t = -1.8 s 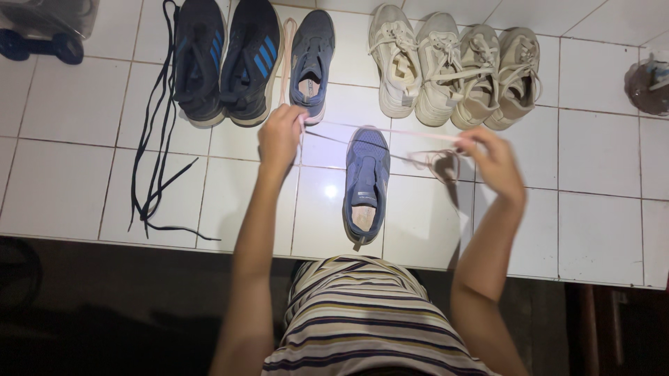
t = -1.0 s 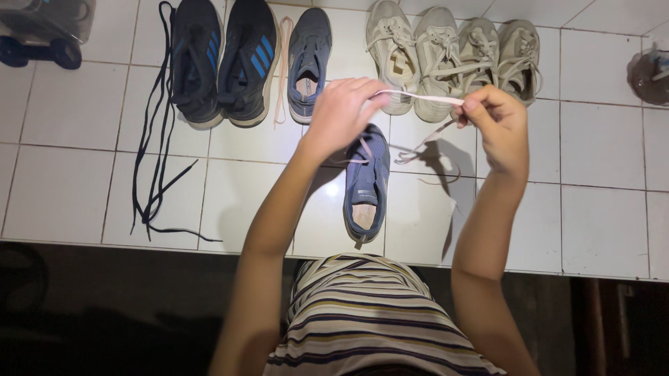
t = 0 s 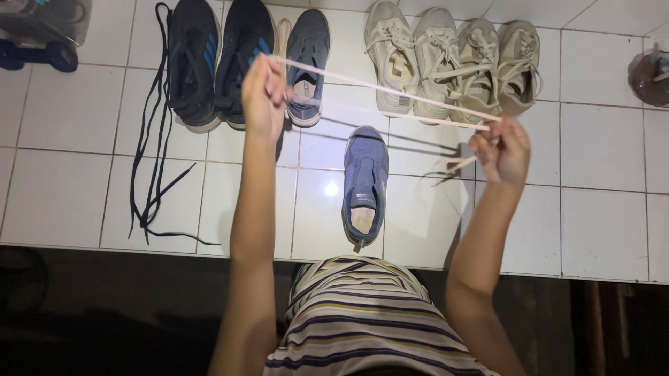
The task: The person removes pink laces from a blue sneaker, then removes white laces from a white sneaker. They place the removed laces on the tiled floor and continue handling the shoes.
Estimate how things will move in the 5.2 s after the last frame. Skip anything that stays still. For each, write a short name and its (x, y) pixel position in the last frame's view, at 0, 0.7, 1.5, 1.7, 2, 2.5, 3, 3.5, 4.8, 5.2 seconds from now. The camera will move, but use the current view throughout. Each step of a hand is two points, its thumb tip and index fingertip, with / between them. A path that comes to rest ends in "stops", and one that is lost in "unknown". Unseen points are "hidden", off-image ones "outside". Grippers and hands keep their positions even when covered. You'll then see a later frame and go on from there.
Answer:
pink shoelace: (382, 94) (371, 115) (350, 127) (361, 135) (355, 127) (371, 141) (364, 114) (408, 133) (414, 89) (373, 106)
left hand: (258, 61)/(273, 71) (254, 95)/(257, 102) (233, 93)/(244, 82) (253, 84)/(258, 97) (235, 92)/(248, 96) (323, 95)/(330, 97) (292, 72)/(300, 67) (347, 144)/(344, 143) (368, 124)/(374, 142) (345, 145)/(346, 157)
right hand: (512, 119)/(499, 133) (479, 135)/(468, 142) (463, 164)/(460, 157) (475, 155)/(474, 150) (479, 155)/(479, 152) (435, 147)/(445, 130) (418, 142)/(412, 152) (505, 109)/(485, 109) (462, 52)/(449, 46) (401, 56)/(394, 49)

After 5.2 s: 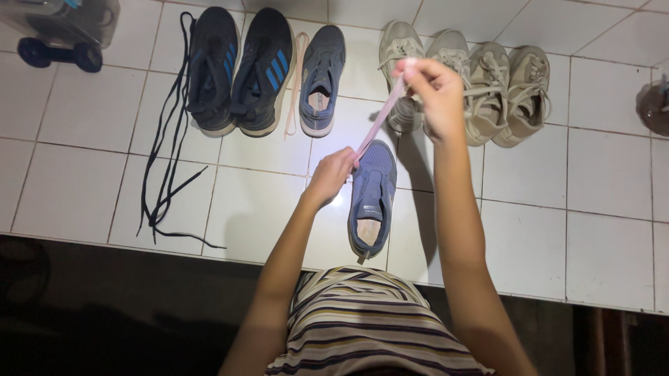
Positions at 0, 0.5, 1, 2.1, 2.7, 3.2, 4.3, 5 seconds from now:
pink shoelace: (380, 117) (342, 97) (296, 81) stops
blue-gray sneaker: (372, 200) (372, 200) (372, 200) (372, 200) (371, 154) (368, 81) (360, 79) (361, 83)
white sneaker: (401, 69) (401, 69) (401, 69) (401, 69) (401, 69) (401, 69) (392, 142) (392, 149)
white shoelace: (400, 51) (400, 51) (400, 51) (400, 51) (400, 51) (400, 51) (400, 51) (398, 136)
left hand: (351, 154)/(352, 166) (322, 143)/(326, 156) (287, 126)/(288, 116) (359, 159)/(353, 139) (373, 209)/(378, 201) (369, 138)/(373, 125) (367, 138)/(367, 110) (394, 137)/(396, 129)
right hand: (409, 71)/(402, 64) (369, 49)/(362, 41) (315, 27)/(308, 18) (376, 119)/(374, 107) (389, 185)/(393, 162) (381, 143)/(378, 122) (392, 189)/(388, 174) (401, 142)/(405, 134)

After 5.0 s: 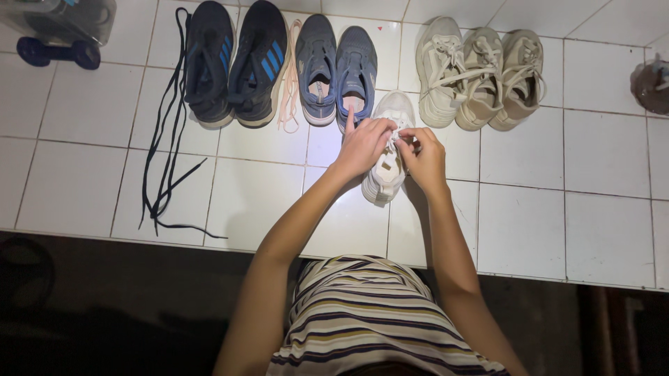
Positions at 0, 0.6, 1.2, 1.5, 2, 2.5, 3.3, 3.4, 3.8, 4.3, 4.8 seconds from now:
white sneaker: (389, 148) (385, 165) (387, 170) (387, 169) (388, 170) (385, 168) (379, 167) (378, 169) (379, 168) (379, 167) (364, 166)
white shoelace: (395, 135) (392, 156) (392, 159) (393, 157) (394, 157) (393, 156) (388, 153) (386, 154) (390, 163) (383, 156) (370, 154)
left hand: (390, 135)/(393, 127) (390, 154)/(390, 151) (387, 161)/(390, 153) (391, 160)/(390, 153) (390, 161)/(387, 154) (393, 160)/(389, 152) (387, 152)/(386, 148) (382, 145)/(383, 145) (376, 161)/(376, 149) (379, 162)/(380, 153) (370, 153)/(368, 150)
right hand: (398, 141)/(402, 133) (398, 158)/(401, 153) (392, 165)/(401, 162) (395, 159)/(401, 154) (395, 161)/(399, 157) (394, 160)/(399, 156) (391, 162)/(395, 157) (392, 164)/(395, 162) (411, 156)/(410, 150) (385, 164)/(390, 159) (371, 161)/(375, 156)

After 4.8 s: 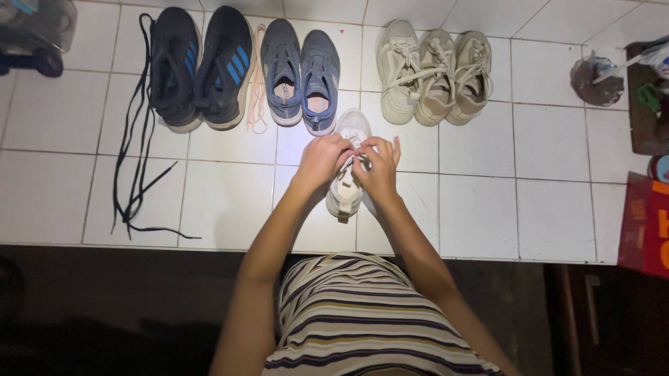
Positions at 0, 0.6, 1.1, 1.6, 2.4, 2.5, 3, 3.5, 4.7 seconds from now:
white sneaker: (348, 165) (360, 176) (364, 174) (361, 173) (363, 171) stops
white shoelace: (354, 153) (363, 167) (366, 166) (366, 168) (369, 165) (369, 164) (370, 162) stops
left hand: (352, 152)/(350, 149) (364, 169)/(357, 160) (363, 164)/(360, 158) (363, 165)/(358, 159) (367, 162)/(363, 160) (366, 162)/(362, 157) (366, 162)/(361, 159) (367, 163)/(364, 157) (372, 157)/(374, 152)
right hand: (354, 160)/(357, 155) (366, 170)/(370, 163) (368, 168)/(373, 162) (369, 172)/(373, 164) (371, 167)/(376, 162) (373, 166)/(378, 161) (370, 168)/(376, 162) (374, 166)/(377, 158) (378, 164)/(381, 160)

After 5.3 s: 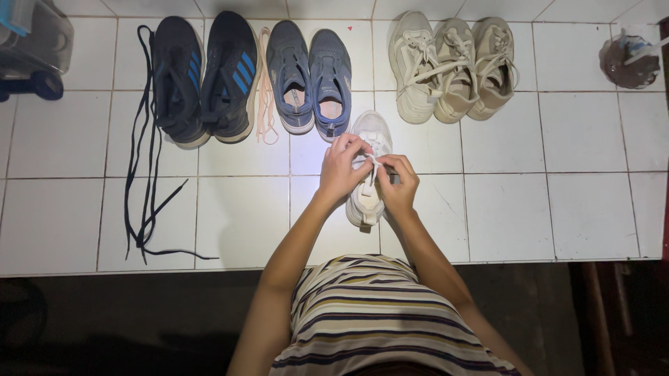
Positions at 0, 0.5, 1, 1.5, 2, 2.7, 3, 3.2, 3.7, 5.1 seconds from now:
left hand: (370, 162)/(367, 155) (371, 157)/(374, 152) (363, 150)/(368, 146) (363, 165)/(361, 154) (342, 136)/(343, 134) (370, 171)/(364, 164) (369, 173)/(364, 157) (365, 174)/(363, 155) (368, 167)/(364, 164) (365, 171)/(359, 164)
right hand: (380, 166)/(381, 160) (384, 162)/(385, 161) (384, 165)/(385, 163) (383, 170)/(388, 160) (407, 159)/(407, 158) (387, 166)/(386, 157) (375, 169)/(375, 163) (377, 169)/(378, 164) (378, 170)/(381, 165) (372, 169)/(383, 170)

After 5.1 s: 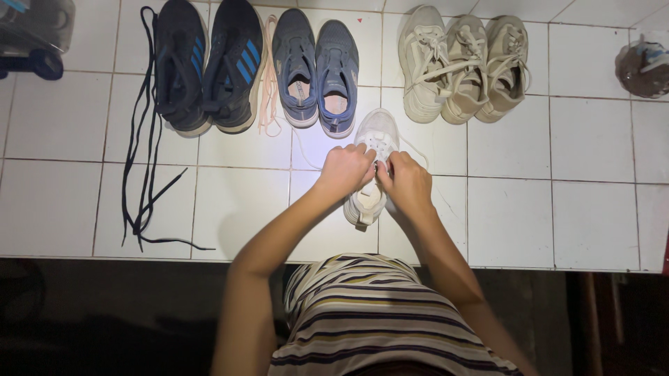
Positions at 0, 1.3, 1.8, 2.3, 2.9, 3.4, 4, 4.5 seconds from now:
white shoelace: (375, 160) (364, 148) (346, 152) (380, 155) (426, 140) (380, 154) (316, 125) (350, 154)
left hand: (371, 167)/(366, 160) (345, 117)/(354, 122) (312, 122)/(307, 121) (374, 169)/(367, 155) (363, 161)/(365, 148) (375, 154)/(374, 148) (289, 82)/(306, 90) (333, 139)/(317, 112)
right hand: (378, 165)/(390, 167) (388, 175)/(394, 174) (385, 169)/(387, 153) (389, 157)/(393, 153) (506, 119)/(482, 119) (378, 170)/(387, 154) (393, 163)/(397, 153) (386, 162)/(384, 148)

